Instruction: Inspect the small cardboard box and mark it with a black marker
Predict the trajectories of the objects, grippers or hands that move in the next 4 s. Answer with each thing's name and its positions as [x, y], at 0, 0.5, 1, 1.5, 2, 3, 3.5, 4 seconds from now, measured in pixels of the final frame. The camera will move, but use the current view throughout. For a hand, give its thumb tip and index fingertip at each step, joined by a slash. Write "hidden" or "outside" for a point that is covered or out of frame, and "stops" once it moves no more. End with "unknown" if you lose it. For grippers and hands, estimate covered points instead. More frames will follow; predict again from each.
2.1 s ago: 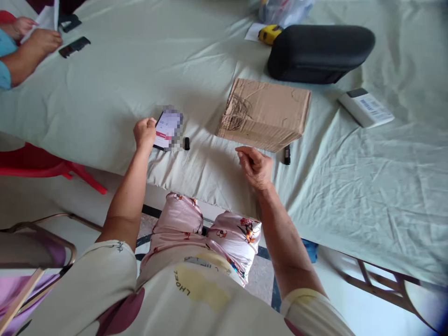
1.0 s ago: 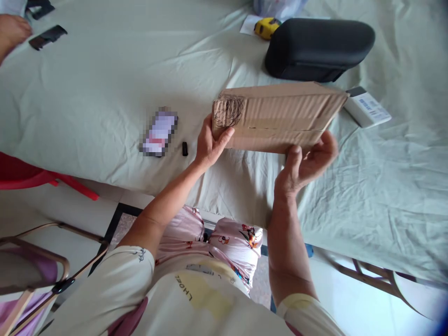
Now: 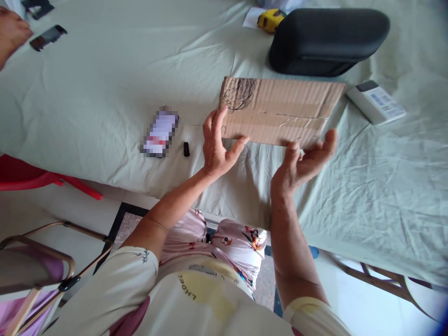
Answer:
small cardboard box: [279, 112] [277, 114] [271, 111] [271, 110] [273, 106] [274, 106] [265, 113] [263, 110]
left hand: [245, 140]/[222, 102] [231, 135]/[215, 105] [229, 132]/[214, 111] [230, 142]/[208, 116] [235, 134]/[209, 112] [251, 142]/[211, 109] [227, 130]/[211, 107] [223, 126]/[214, 122]
right hand: [287, 147]/[296, 123] [322, 149]/[312, 145] [286, 145]/[304, 139] [269, 156]/[277, 151] [283, 146]/[302, 135] [265, 146]/[309, 131] [301, 143]/[305, 135] [276, 155]/[281, 142]

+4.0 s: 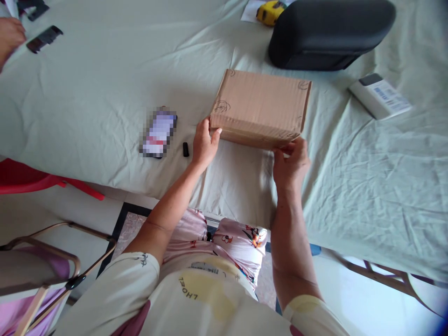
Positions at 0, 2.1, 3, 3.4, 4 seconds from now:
small cardboard box: [262, 108] [248, 106] [256, 108] [249, 110] [246, 105]
left hand: [221, 126]/[213, 121] [227, 122]/[219, 107] [230, 131]/[227, 106] [216, 122]/[220, 101] [189, 114]/[215, 103]
right hand: [275, 153]/[281, 140] [244, 155]/[249, 142] [288, 142]/[305, 128] [278, 142]/[279, 137] [267, 152]/[270, 136]

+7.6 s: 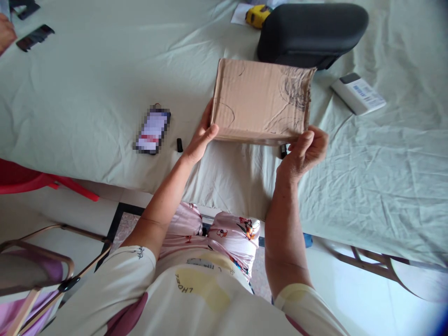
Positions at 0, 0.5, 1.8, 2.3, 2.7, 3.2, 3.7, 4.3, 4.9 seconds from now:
small cardboard box: [262, 102] [250, 113] [257, 102] [255, 102] [255, 100] [259, 97] [259, 96] [251, 106] [249, 105]
left hand: [212, 122]/[221, 104] [208, 115]/[217, 107] [212, 121]/[207, 102] [207, 127]/[204, 126] [206, 122]/[202, 125] [222, 123]/[206, 105] [233, 130]/[207, 102] [213, 119]/[207, 103] [211, 121]/[205, 115]

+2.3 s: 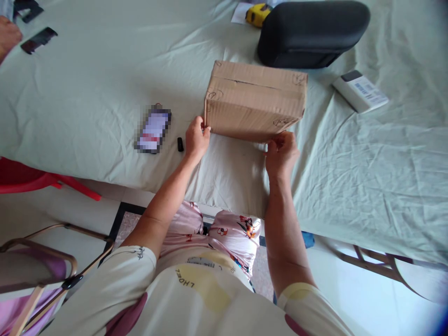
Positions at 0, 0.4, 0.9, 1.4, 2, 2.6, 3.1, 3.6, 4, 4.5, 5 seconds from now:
small cardboard box: [255, 101] [255, 99] [259, 96] [259, 95] [251, 105] [249, 104] [249, 104] [248, 102] [243, 101] [239, 104] [247, 107]
left hand: [208, 126]/[204, 126] [207, 122]/[202, 124] [222, 122]/[206, 104] [234, 129]/[207, 102] [213, 118]/[207, 102] [212, 120]/[205, 114] [213, 119]/[206, 116] [219, 121]/[200, 107] [225, 130]/[195, 108] [214, 116]/[196, 109] [220, 118]/[203, 107]
right hand: [269, 138]/[270, 137] [269, 142]/[272, 137] [283, 133]/[282, 126] [257, 135]/[285, 119] [289, 130]/[285, 121] [266, 135]/[270, 132] [260, 142]/[266, 136] [266, 135]/[272, 134] [260, 137]/[266, 138] stops

